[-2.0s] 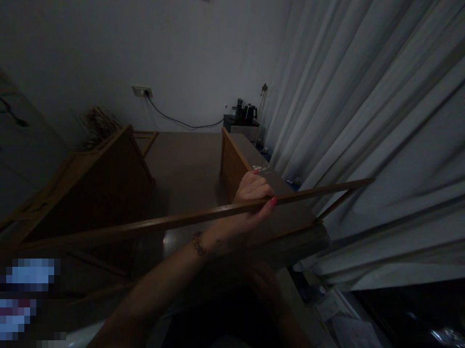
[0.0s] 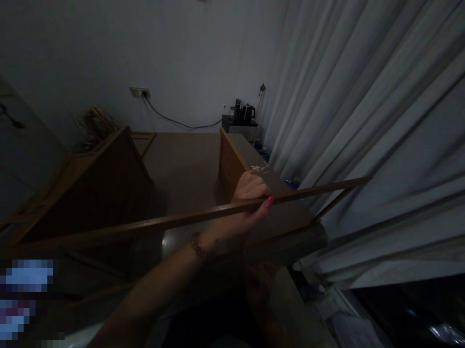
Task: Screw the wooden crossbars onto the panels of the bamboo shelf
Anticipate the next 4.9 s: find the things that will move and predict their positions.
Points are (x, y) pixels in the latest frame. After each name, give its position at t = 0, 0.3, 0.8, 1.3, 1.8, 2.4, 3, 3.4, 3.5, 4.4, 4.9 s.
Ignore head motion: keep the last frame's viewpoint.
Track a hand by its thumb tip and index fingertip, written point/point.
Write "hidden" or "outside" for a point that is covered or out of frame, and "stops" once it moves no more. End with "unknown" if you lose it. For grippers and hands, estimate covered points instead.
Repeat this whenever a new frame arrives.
right hand: (246, 269)/(244, 270) (248, 269)/(245, 271) (249, 269)/(249, 265) (249, 269)/(247, 269) (249, 268)/(246, 269) (251, 267)/(248, 272) (253, 265)/(249, 273) (254, 265)/(249, 274) (254, 265)/(249, 274) (255, 266)/(249, 271) (257, 265)/(250, 278)

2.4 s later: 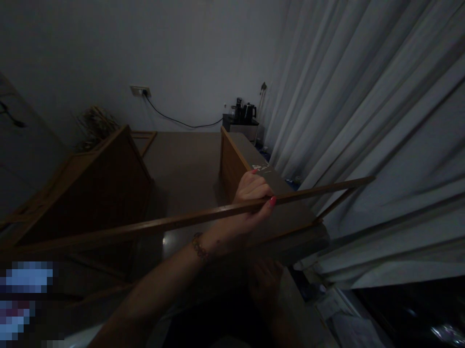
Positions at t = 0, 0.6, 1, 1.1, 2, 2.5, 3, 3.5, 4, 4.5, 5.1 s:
right hand: (253, 267)/(249, 273) (254, 266)/(250, 274) (255, 265)/(251, 274) (255, 266)/(250, 274) (256, 267)/(250, 272) (259, 266)/(251, 279) (257, 266)/(255, 263) (257, 269)/(249, 270) (254, 267)/(249, 267) (254, 268)/(251, 273) (250, 266)/(249, 275)

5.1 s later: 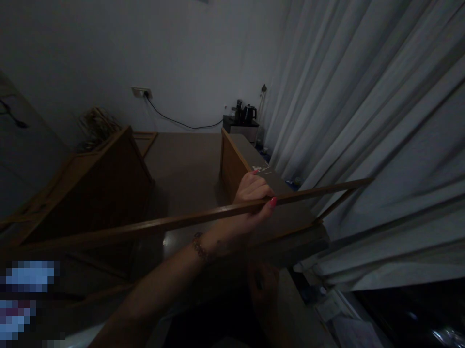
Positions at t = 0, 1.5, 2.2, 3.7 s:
right hand: (250, 267)/(250, 276) (253, 271)/(249, 276) (252, 271)/(248, 274) (262, 272)/(261, 278)

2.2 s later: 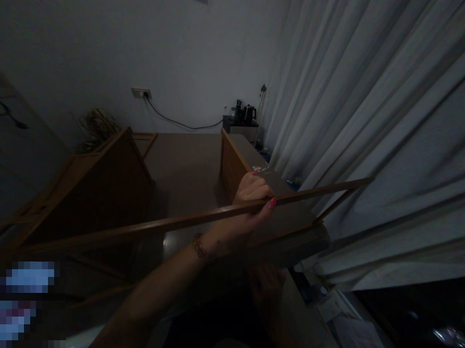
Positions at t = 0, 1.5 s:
right hand: (252, 271)/(249, 275) (263, 272)/(261, 279)

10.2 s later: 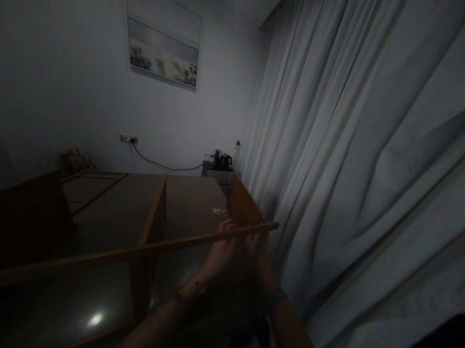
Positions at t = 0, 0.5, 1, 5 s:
left hand: (237, 238)/(240, 229) (253, 216)/(263, 206) (254, 219)/(264, 216) unknown

